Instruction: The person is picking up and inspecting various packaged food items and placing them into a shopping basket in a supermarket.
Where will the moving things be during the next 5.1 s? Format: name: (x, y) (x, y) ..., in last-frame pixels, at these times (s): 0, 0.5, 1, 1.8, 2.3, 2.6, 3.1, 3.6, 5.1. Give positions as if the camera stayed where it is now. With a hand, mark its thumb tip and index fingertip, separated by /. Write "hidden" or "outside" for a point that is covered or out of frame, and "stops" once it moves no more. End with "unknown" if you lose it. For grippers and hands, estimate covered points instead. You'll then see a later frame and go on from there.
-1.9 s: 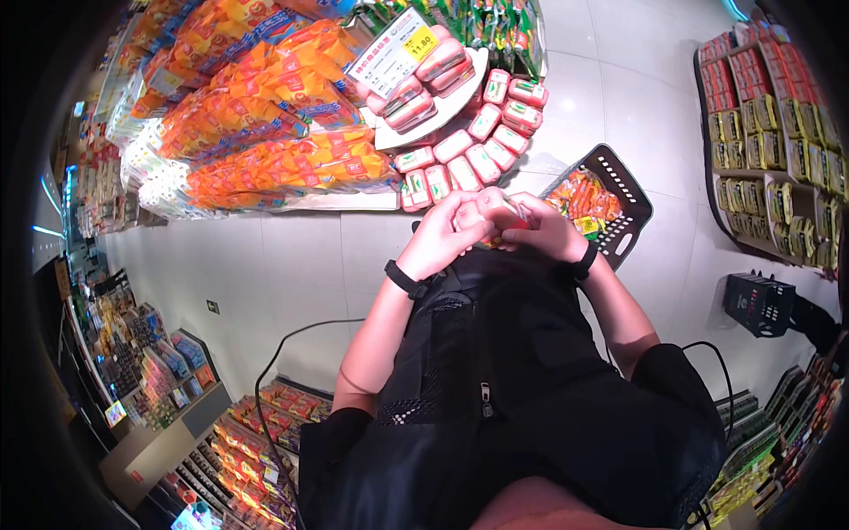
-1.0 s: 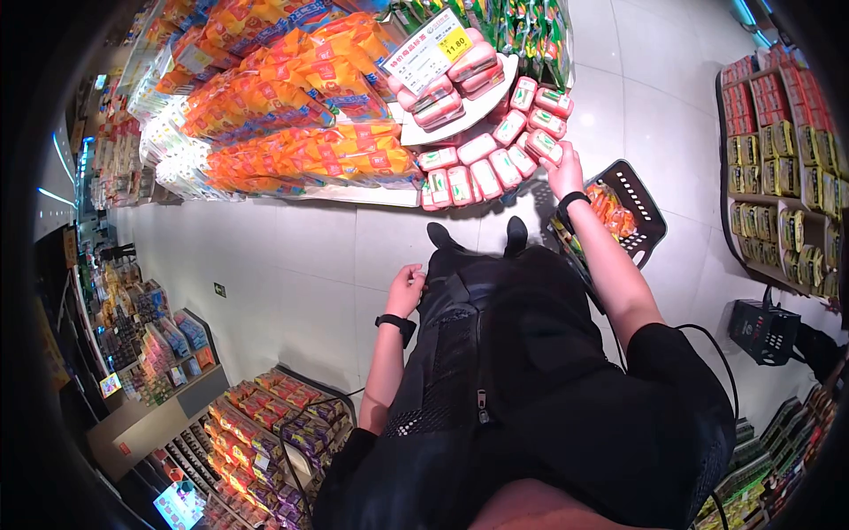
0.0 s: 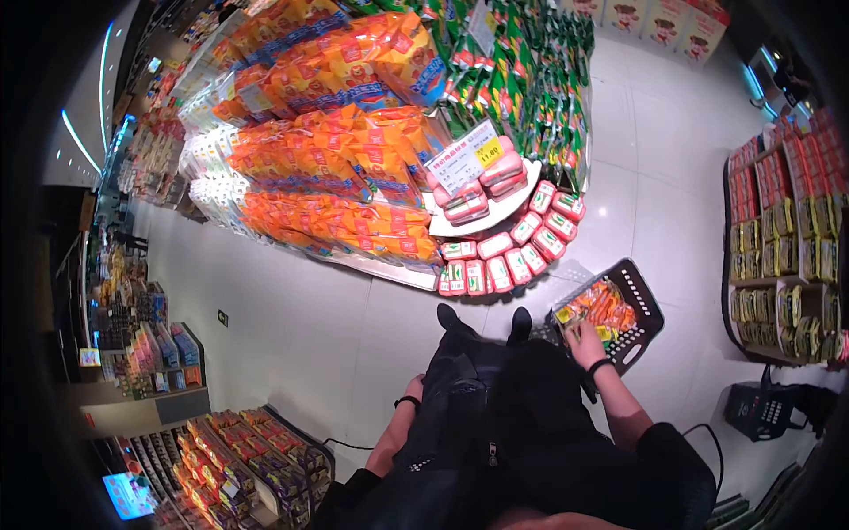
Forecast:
black shopping basket: (606, 317) (591, 326) (553, 357) (431, 377) (391, 354) (400, 349) (350, 329) stops
orange sausage bag: hidden hidden hidden hidden (246, 169) (246, 169) (246, 169) (246, 169) (231, 204)
left hand: (428, 376)/(428, 374) (421, 401)/(418, 400) (405, 422)/(406, 418) (363, 438)/(369, 438) (305, 381)/(309, 379) (289, 354)/(292, 355) (268, 285)/(272, 286) (258, 301)/(261, 304) (169, 202)/(178, 204)
right hand: (569, 331)/(578, 332) (556, 354)/(562, 368) (548, 342)/(558, 350) (432, 354)/(437, 375) (369, 353)/(385, 363) (373, 363)/(388, 367) (342, 341)/(352, 343) (222, 216)/(225, 214) (172, 201)/(176, 198)

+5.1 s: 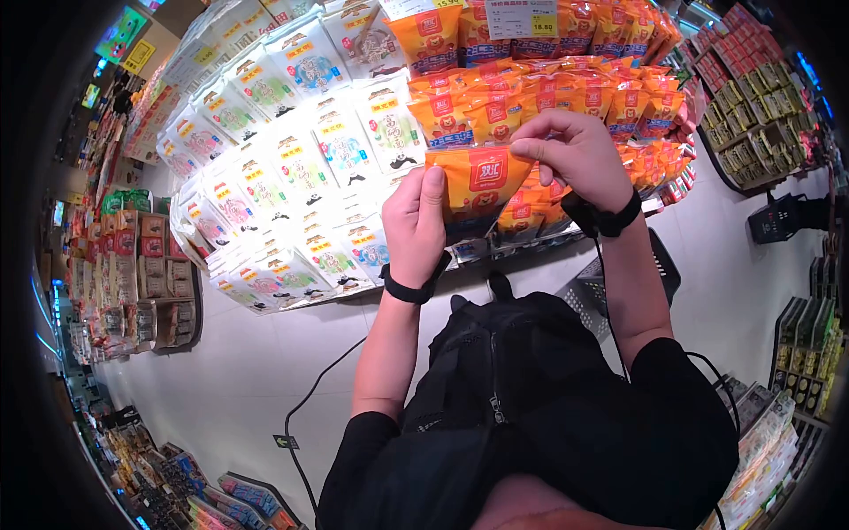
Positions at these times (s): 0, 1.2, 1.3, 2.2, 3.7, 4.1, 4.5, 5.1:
black shopping basket: (627, 285) (627, 285) (627, 285) (627, 285) (636, 276) (655, 281) (672, 280) (697, 244)
orange sausage bag: (478, 187) (500, 192) (495, 163) (434, 144) (440, 135) stops
left hand: (435, 172)/(450, 180) (471, 270)/(470, 242) (449, 277)/(450, 258) (408, 337)/(410, 331) (438, 343)/(437, 344) (475, 343)/(474, 345) (550, 313)/(544, 314) (599, 285)/(591, 286)
right hand: (519, 143)/(516, 140) (521, 170)/(498, 165) (508, 156)/(495, 148) (446, 131)/(448, 115) (620, 308)/(638, 297) (647, 320)/(654, 324) (660, 312)/(663, 316) (698, 271)/(700, 270)

